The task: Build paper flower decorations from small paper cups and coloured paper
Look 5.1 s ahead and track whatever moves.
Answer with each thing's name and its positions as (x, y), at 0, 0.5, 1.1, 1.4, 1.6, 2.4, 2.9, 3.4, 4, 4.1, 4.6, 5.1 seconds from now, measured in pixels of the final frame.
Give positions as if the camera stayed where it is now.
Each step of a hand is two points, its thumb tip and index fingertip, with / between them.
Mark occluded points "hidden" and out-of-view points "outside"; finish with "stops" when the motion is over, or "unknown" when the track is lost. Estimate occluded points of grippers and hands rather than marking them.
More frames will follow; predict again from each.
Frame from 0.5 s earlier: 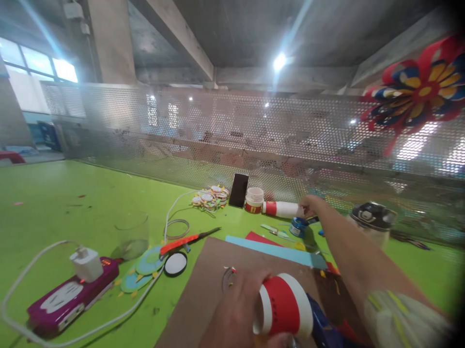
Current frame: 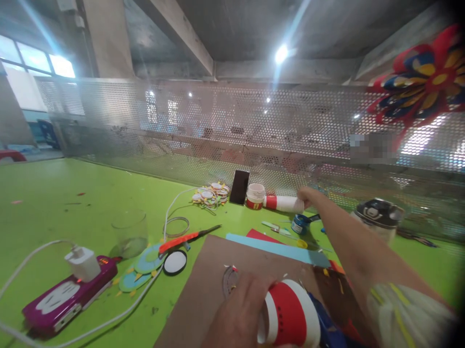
red and white paper cup: (290, 314) (286, 314) (266, 301) (281, 321) outside (297, 339) (301, 341) (296, 336) outside outside (285, 326) (290, 327)
left hand: (280, 306)/(280, 284) outside/(281, 285) (278, 326)/(274, 297) (294, 338)/(286, 300) (296, 347)/(292, 313) outside/(292, 310) outside/(301, 304) outside/(296, 305) outside/(305, 317) outside/(307, 317) (288, 346)/(277, 290) (289, 340)/(289, 293)

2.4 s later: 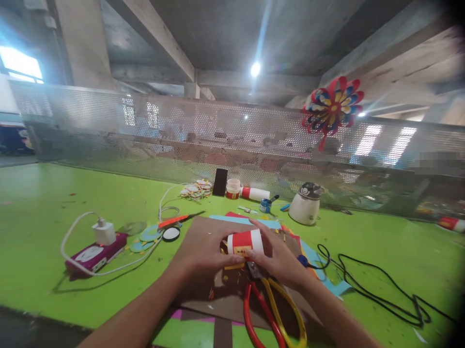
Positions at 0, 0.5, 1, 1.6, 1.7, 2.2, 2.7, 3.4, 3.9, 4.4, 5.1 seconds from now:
right hand: (248, 251)/(248, 220) (249, 254)/(252, 221) (254, 251)/(253, 231) (251, 259)/(253, 227) (250, 260)/(252, 229) (258, 249)/(259, 227) (253, 254)/(250, 245) (252, 254)/(248, 259) (252, 254)/(248, 263) stops

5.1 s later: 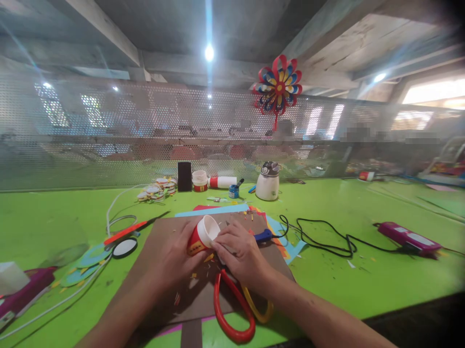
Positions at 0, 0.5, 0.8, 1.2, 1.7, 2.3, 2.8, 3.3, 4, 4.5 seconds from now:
red and white paper cup: (204, 235) (204, 234) (204, 235) (204, 234) (203, 233) (213, 224) (208, 224) (210, 227) (209, 226) (208, 224)
left hand: (206, 246)/(206, 224) (207, 245)/(206, 223) (206, 246)/(207, 223) (208, 245)/(205, 221) (209, 243)/(206, 225) (215, 236)/(215, 211) (209, 236)/(209, 214) (211, 240)/(213, 217) (213, 238)/(210, 211) (214, 236)/(205, 213)
right hand: (213, 244)/(212, 253) (213, 243)/(212, 251) (215, 244)/(212, 253) (215, 243)/(213, 250) (214, 242)/(212, 246) (219, 236)/(217, 244) (219, 239)/(214, 239) (217, 239)/(217, 246) stops

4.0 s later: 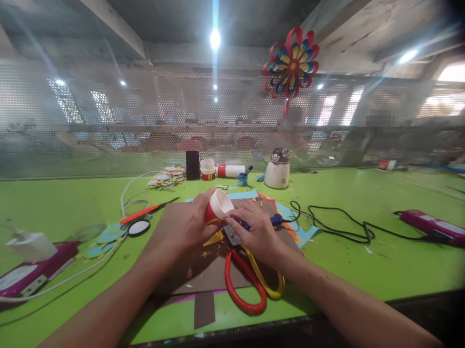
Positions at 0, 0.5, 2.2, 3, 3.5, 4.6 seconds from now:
red and white paper cup: (219, 207) (218, 205) hidden (219, 201) (193, 191) (182, 194)
scissors with red and yellow handles: (238, 252) (238, 252) (238, 252) (238, 252) (237, 253) (235, 225)
right hand: (228, 218)/(225, 223) (229, 217)/(226, 225) (229, 218)/(222, 214) (238, 201)/(238, 225) (222, 246)/(227, 236) (237, 227)/(235, 224)

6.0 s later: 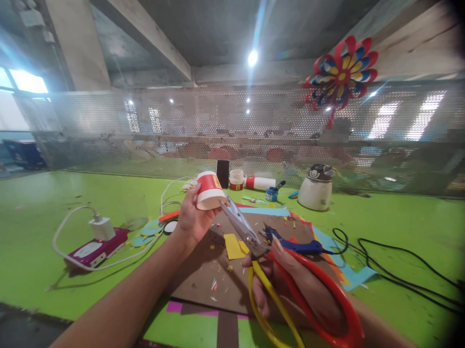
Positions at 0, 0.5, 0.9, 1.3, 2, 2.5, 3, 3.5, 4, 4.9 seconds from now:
red and white paper cup: (210, 190) (216, 192) (218, 196) (220, 199) (225, 200) (219, 197) (225, 195) (226, 195) (224, 194) (219, 197)
scissors with red and yellow handles: (265, 258) (265, 253) (264, 252) (264, 251) (263, 254) (260, 255) (260, 254) (260, 254) (265, 249) (263, 248)
left hand: (201, 183)/(214, 183) (207, 187)/(220, 182) (210, 187)/(222, 186) (216, 193)/(224, 190) (217, 197)/(229, 193) (218, 191)/(227, 191) (218, 192)/(229, 188) (221, 192)/(228, 187) (220, 194)/(227, 189) (223, 194)/(229, 193)
right hand: (271, 240)/(251, 280) (267, 240)/(244, 264) (270, 234)/(256, 270) (267, 233)/(246, 250) (261, 247)/(247, 266) (255, 260)/(241, 261) unknown

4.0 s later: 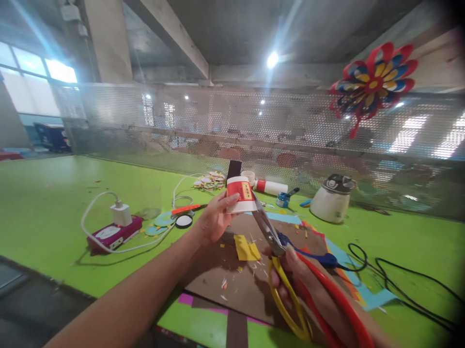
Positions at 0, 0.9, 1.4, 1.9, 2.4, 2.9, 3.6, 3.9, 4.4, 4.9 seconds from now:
left hand: (237, 194)/(244, 190) (240, 194)/(245, 193) (238, 200)/(243, 197) (243, 202)/(250, 200) (239, 199)/(245, 198) (243, 196)/(245, 191) (244, 198)/(248, 194) (243, 198)/(250, 195) (245, 203)/(247, 186) (247, 204)/(247, 184)
right hand: (281, 249)/(277, 283) (282, 240)/(261, 257) (287, 232)/(272, 263) (282, 236)/(261, 255) (285, 232)/(263, 249) (289, 247)/(267, 261) (272, 262)/(261, 257) (271, 267)/(258, 247) (264, 271)/(256, 254) (275, 262)/(279, 281)

